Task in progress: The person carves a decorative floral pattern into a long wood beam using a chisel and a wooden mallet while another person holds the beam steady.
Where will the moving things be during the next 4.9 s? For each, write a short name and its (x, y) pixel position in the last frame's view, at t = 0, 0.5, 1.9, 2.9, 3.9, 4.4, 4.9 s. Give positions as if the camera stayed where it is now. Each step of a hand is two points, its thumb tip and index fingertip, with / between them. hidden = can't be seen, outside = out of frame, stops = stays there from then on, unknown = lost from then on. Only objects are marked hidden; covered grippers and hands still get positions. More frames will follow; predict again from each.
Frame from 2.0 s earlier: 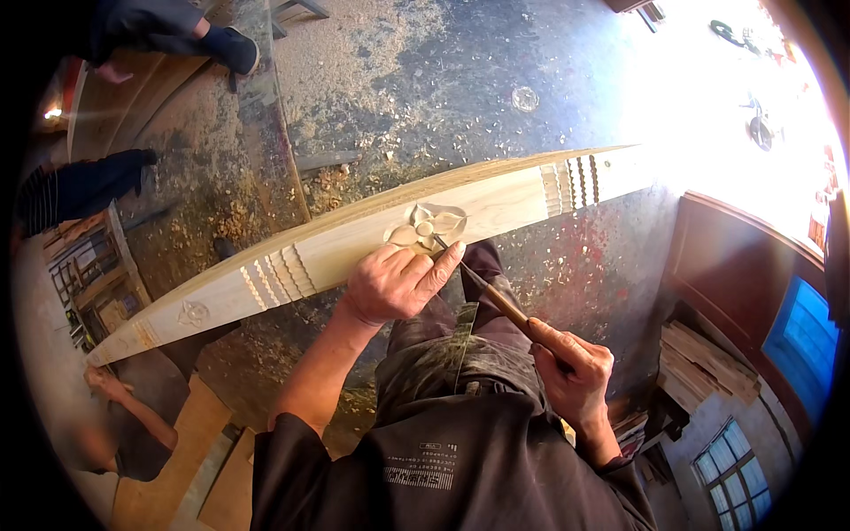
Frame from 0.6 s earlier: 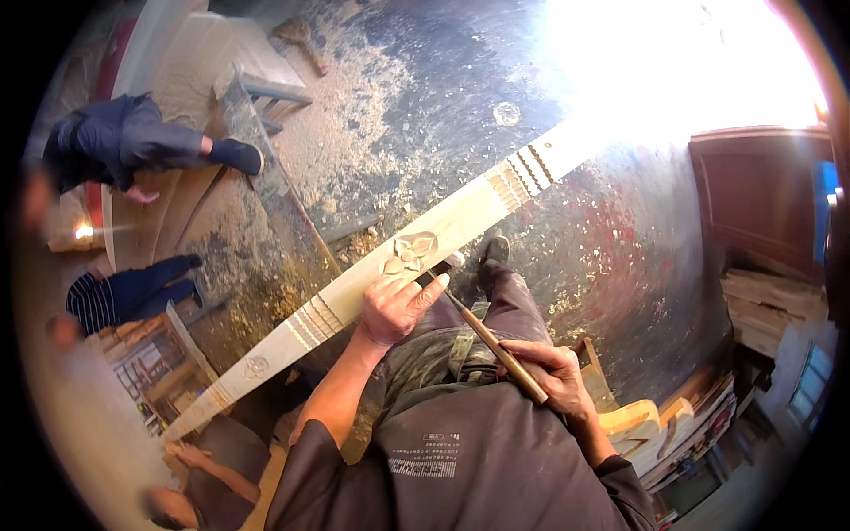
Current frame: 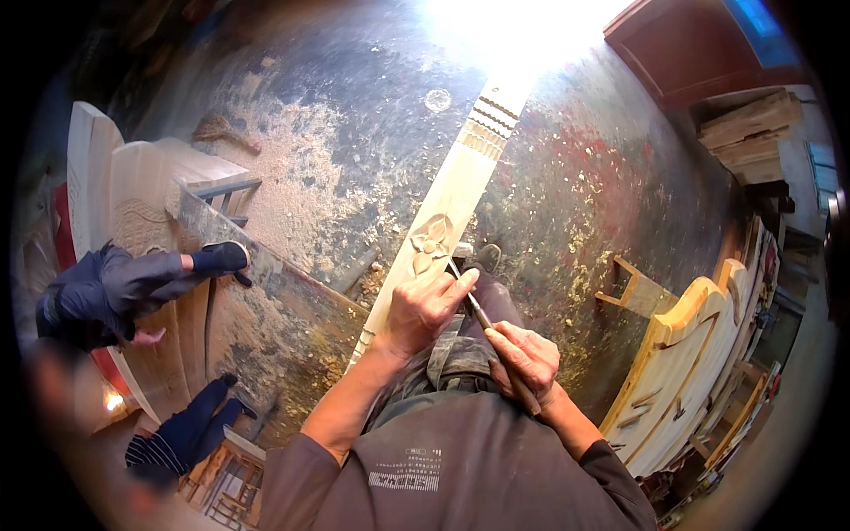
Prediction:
wood-handled chisel: (491, 333) (466, 344) stops
left hand: (453, 292)/(475, 271) (441, 297)/(452, 288) (460, 306)/(448, 296) (452, 303)/(449, 298) (453, 306)/(455, 296) (449, 301)/(450, 291) (448, 301)/(449, 289)
right hand: (494, 356)/(492, 330) (459, 373)/(467, 343) (463, 358)/(460, 336) (463, 351)/(459, 336) (459, 372)/(466, 344) (465, 362)/(466, 338) (467, 360)/(467, 336)

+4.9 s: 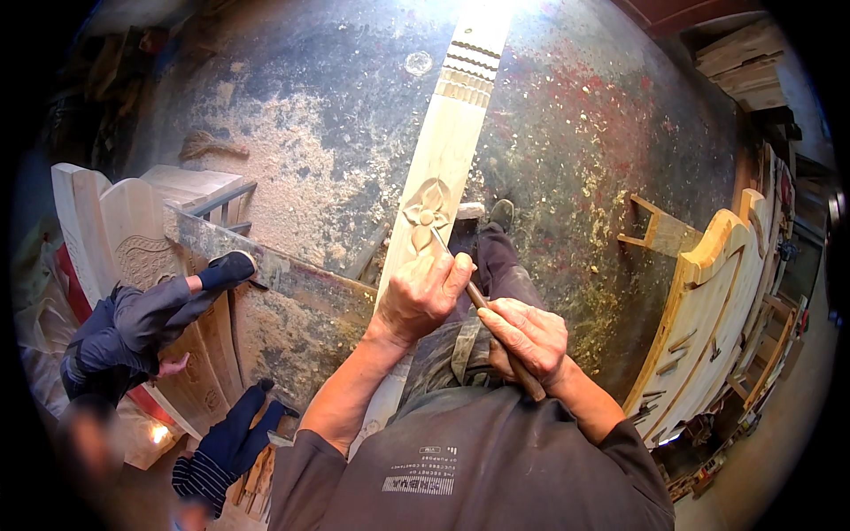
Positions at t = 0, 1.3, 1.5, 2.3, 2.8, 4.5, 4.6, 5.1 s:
wood-handled chisel: (487, 313) (501, 317) (494, 308) (591, 285) (394, 275) (342, 299) stops
left hand: (462, 272)/(461, 258) (472, 289)/(486, 270) (462, 279)/(477, 256) (452, 273)/(439, 244) (421, 360)/(412, 279) unknown
right hand: (492, 335)/(487, 310) (503, 334)/(500, 313) (498, 325)/(491, 306) (579, 287)/(596, 269) (360, 298)/(394, 274) (306, 347)/(325, 310) (307, 349)/(327, 310) (309, 341)/(324, 307)

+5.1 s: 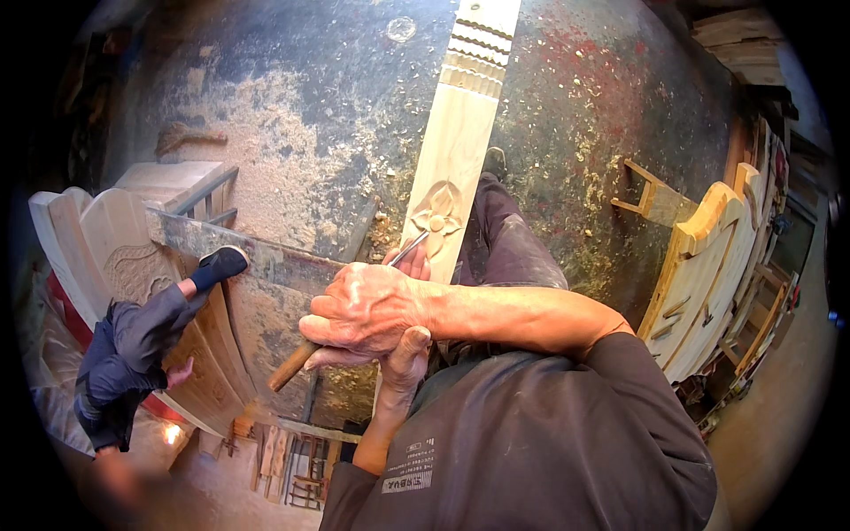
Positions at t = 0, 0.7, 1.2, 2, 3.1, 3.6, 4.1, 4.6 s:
wood-handled chisel: (349, 311) (349, 300) (352, 318) (352, 314) (338, 300) stops
right hand: (325, 360)/(335, 323) (323, 345)/(336, 312) (330, 369)/(342, 334) (333, 364)/(344, 330) (308, 344)/(329, 311) (307, 331)/(328, 303) (313, 325)/(324, 309) (314, 338)/(330, 308)

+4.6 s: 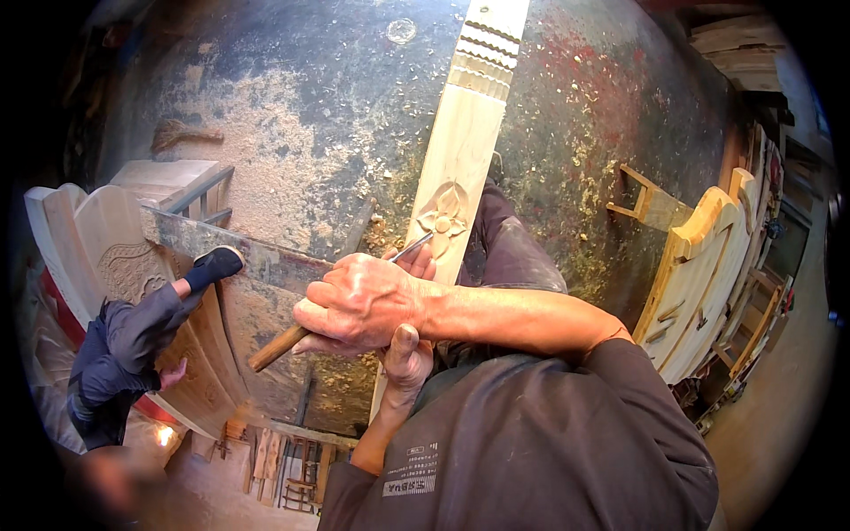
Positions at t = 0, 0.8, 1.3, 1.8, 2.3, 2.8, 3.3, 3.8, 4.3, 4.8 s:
wood-handled chisel: (341, 300) (342, 294) (345, 288) (349, 308) (349, 310) (353, 303) (320, 155) (345, 129) (353, 135) (359, 134)
long carved wood beam: (442, 224) (442, 224) (441, 223) (442, 223) (441, 224) (443, 225) (420, 263) (442, 224) stops
left hand: (410, 330)/(375, 249) (420, 322)/(381, 246) (414, 327)/(390, 251) (405, 325)/(387, 251) (408, 321)/(389, 247) (420, 333)/(393, 252) (447, 280)/(446, 278) (412, 195)/(415, 189) (426, 192)/(423, 187) (425, 190)/(422, 186)
right hand: (315, 341)/(331, 310) (312, 333)/(334, 305) (309, 325)/(333, 303) (322, 354)/(339, 321) (322, 361)/(341, 324) (323, 335)/(336, 319) (309, 182)/(308, 191) (295, 79)/(297, 115) (305, 67)/(323, 130) (308, 65)/(324, 126)

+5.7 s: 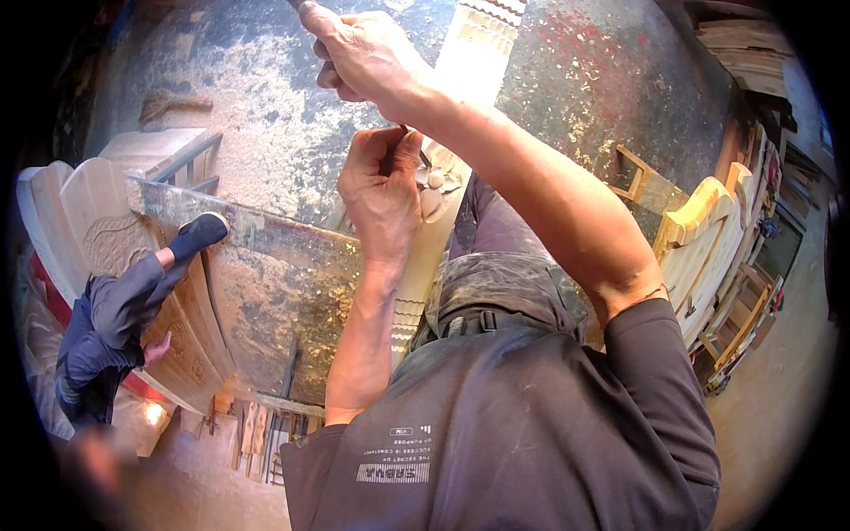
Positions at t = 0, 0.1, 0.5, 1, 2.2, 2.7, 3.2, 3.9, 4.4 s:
wood-handled chisel: (359, 76) (357, 76) (355, 78) (357, 77) (377, 85) (356, 72) (363, 75) stops
left hand: (414, 135)/(410, 138) (415, 135)/(411, 139) (417, 137)/(412, 140) (417, 136)/(412, 139) (391, 143)/(413, 155) (414, 133)/(417, 141) (414, 134)/(415, 137) (412, 133)/(418, 135) (410, 132)/(415, 130)
right hand: (304, 8)/(311, 61) (303, 6)/(309, 61) (298, 13)/(310, 68) (301, 13)/(311, 66) (355, 17)/(337, 37) (307, 4)/(306, 43) (308, 7)/(314, 47) (305, 8)/(312, 51) (299, 14)/(308, 56)

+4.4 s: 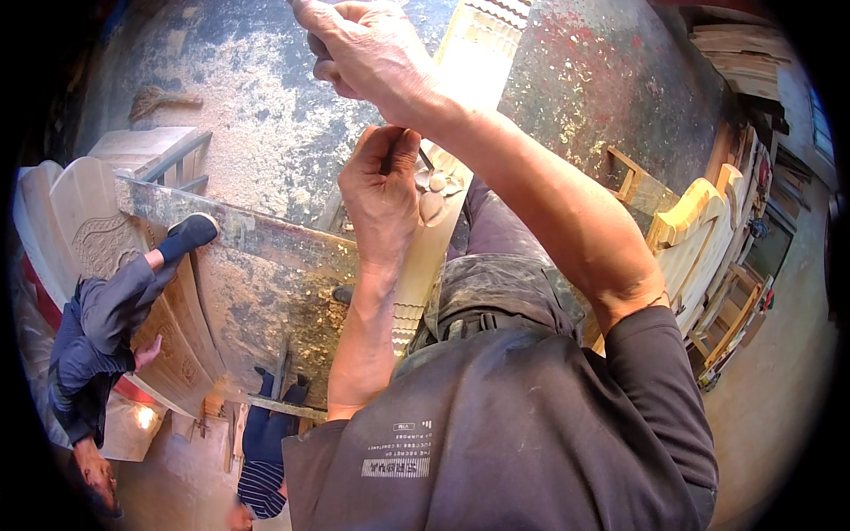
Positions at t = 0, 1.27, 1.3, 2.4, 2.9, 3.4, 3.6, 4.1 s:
wood-handled chisel: (363, 76) (368, 73) (368, 73) (356, 62) (371, 47) (365, 58) (365, 60) (360, 66)
right hand: (302, 7)/(308, 53) (315, 4)/(317, 44) (315, 5)/(318, 44) outside/(313, 41) outside/(331, 21) outside/(323, 48) outside/(326, 51) (316, 3)/(315, 51)

